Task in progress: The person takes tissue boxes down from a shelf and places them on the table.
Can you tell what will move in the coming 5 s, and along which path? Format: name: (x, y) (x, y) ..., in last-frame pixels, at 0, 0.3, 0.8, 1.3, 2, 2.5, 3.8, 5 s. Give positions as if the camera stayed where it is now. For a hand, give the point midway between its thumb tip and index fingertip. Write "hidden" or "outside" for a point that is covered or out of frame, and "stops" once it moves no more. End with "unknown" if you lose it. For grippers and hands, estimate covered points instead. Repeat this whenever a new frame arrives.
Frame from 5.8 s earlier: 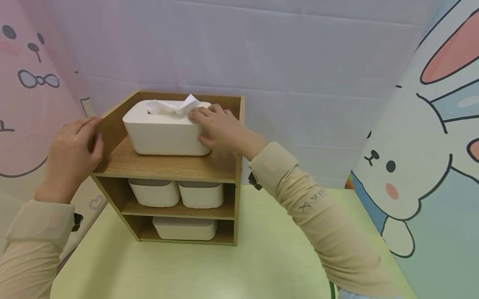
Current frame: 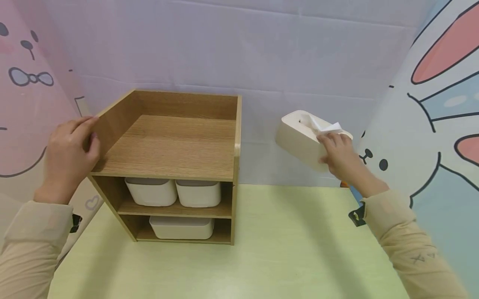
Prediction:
white tissue box: (312, 141) (316, 155) (322, 175) (327, 188) (332, 199) (336, 202) stops
right hand: (318, 149) (322, 163) (325, 182) (328, 194) (331, 204) (334, 207) (331, 213) (332, 204)

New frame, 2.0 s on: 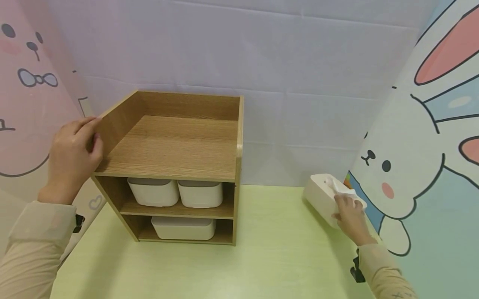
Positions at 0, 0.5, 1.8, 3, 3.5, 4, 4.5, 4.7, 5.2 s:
right hand: (333, 205) (336, 209) (333, 215) (334, 206) (319, 197) (304, 195) (288, 198) (281, 201) (264, 210)

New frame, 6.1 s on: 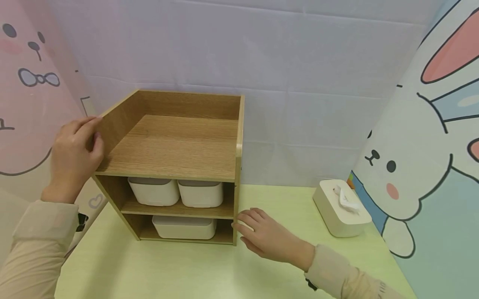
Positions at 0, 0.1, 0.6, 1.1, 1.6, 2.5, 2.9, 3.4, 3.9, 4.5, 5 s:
right hand: (237, 232) (232, 233) (216, 231) (202, 217) (192, 203) (194, 189) (197, 184) (198, 184) (197, 185) (201, 191) (205, 196)

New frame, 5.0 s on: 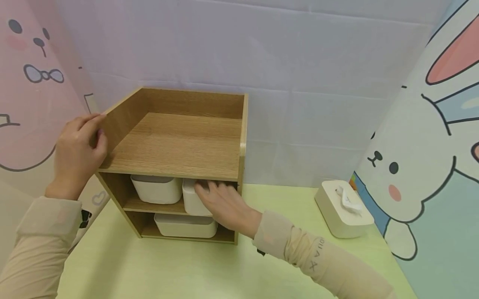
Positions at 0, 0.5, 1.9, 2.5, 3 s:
white tissue box: (204, 197) (205, 200) (208, 208) (208, 214) (209, 218)
right hand: (207, 195) (208, 197) (216, 219) (224, 228) (228, 234)

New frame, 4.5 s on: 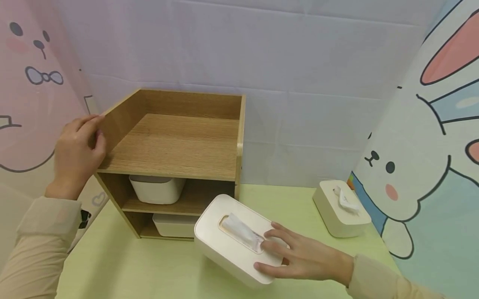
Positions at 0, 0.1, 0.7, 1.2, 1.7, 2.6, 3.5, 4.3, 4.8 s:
white tissue box: (239, 238) (243, 239) (263, 249) (279, 230) (288, 220) (297, 213) (303, 207) stops
right hand: (267, 259) (271, 260) (292, 269) (302, 254) (310, 241) (309, 230) (309, 223) (301, 220) (296, 214)

